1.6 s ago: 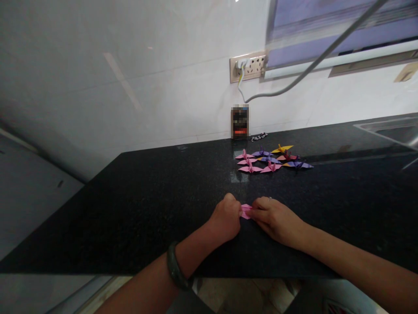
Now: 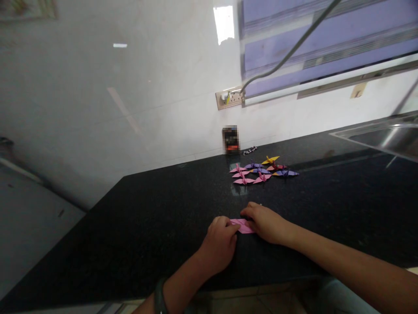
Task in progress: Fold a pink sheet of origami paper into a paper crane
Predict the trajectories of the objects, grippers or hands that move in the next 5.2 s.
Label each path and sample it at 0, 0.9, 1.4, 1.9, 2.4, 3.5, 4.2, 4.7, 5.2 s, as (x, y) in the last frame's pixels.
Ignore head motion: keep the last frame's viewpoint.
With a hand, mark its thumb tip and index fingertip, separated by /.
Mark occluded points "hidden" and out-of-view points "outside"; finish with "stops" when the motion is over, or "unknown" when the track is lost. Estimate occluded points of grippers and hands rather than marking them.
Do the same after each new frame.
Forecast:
left hand: (233, 235)/(242, 228) (241, 232)/(239, 239) (243, 238)/(242, 239) (237, 238)/(240, 241) (237, 232)/(238, 234) (234, 225)/(236, 230) (233, 237)/(238, 231) (240, 235)/(238, 233) (239, 222)/(237, 224)
right hand: (250, 222)/(244, 221) (249, 236)/(245, 235) (248, 234)/(250, 237) (250, 233)/(248, 237) (248, 227)/(246, 233) (248, 233)/(244, 233) (250, 235)/(244, 234) (253, 245)/(251, 241) (248, 230)/(243, 232)

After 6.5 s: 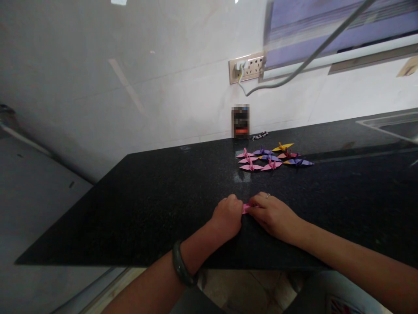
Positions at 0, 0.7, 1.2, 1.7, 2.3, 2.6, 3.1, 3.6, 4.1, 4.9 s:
partly folded pink origami paper: (246, 208) (245, 206) (243, 207) (245, 172) stops
left hand: (240, 209)/(240, 213) (241, 220)/(244, 215) (240, 222)/(245, 214) (225, 161)/(223, 156) (242, 169)/(245, 171) (245, 171)/(247, 174) (248, 171)/(251, 175) stops
right hand: (254, 214)/(249, 214) (254, 217)/(250, 217) (248, 214)/(247, 213) (247, 177)/(249, 176) (248, 170)/(248, 174) (251, 172)/(252, 176) stops

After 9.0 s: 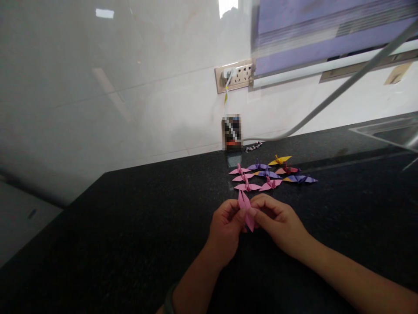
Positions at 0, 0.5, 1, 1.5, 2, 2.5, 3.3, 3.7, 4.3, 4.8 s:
partly folded pink origami paper: (246, 210) (246, 210) (246, 216) (244, 214) (243, 212) (240, 210) (249, 223) (254, 230) (255, 235) (255, 238)
left hand: (248, 209)/(252, 210) (246, 210)/(246, 214) (248, 210)/(251, 218) (243, 208)/(245, 219) (250, 212)/(252, 218) (242, 206)/(247, 207) (254, 218)/(256, 223) (259, 224)/(262, 232) (262, 227)/(266, 235) (262, 228)/(264, 236)
right hand: (250, 211)/(249, 212) (251, 210)/(250, 212) (250, 213)/(249, 219) (244, 219)/(250, 226) (244, 221)/(249, 232) (242, 226)/(249, 240) (249, 217)/(252, 217) (255, 202)/(258, 218) (250, 220)/(261, 226) (251, 216)/(261, 224)

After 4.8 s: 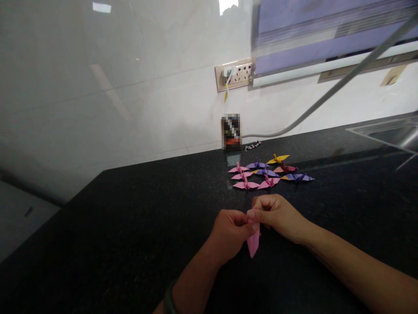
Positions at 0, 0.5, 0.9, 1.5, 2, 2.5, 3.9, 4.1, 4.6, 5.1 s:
partly folded pink origami paper: (253, 234) (239, 213) (245, 219) (246, 217) stops
left hand: (260, 224)/(261, 232) (239, 202)/(239, 206) (247, 208)/(244, 205) (245, 206)/(242, 209) (246, 221)/(247, 208) (245, 220)/(246, 208) (245, 219)/(246, 208) (245, 220)/(247, 208) (250, 217)/(247, 209) (249, 210)/(246, 211)
right hand: (249, 212)/(258, 220) (247, 211)/(248, 206) (249, 211)/(247, 207) (251, 213)/(247, 212) (253, 213)/(247, 209) (253, 214)/(247, 209) (254, 216)/(247, 210) (254, 216)/(247, 209) (253, 217)/(246, 210) (250, 210)/(249, 213)

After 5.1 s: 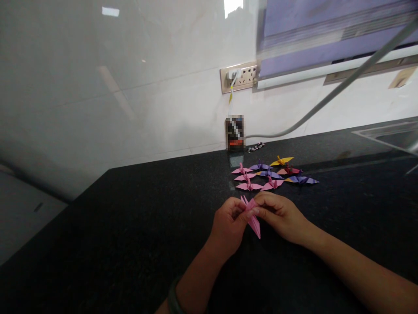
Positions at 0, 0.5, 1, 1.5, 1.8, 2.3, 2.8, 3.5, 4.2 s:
partly folded pink origami paper: (251, 217) (250, 217) (246, 214) (249, 219) (250, 218) (250, 214) (246, 210) (246, 219) (249, 208)
left hand: (252, 211)/(249, 212) (249, 209)/(248, 215) (246, 207)/(237, 198) (248, 208)/(250, 213) (246, 206)/(251, 211) (249, 209)/(247, 216) (250, 208)/(250, 216) (244, 205)/(246, 209) (251, 216)/(250, 212)
right hand: (253, 211)/(252, 214) (251, 208)/(252, 215) (249, 212)/(248, 212) (250, 214)/(252, 221) (248, 214)/(255, 226) (248, 220)/(256, 233) (253, 217)/(248, 214) (255, 220)/(244, 217) (254, 215)/(249, 214)

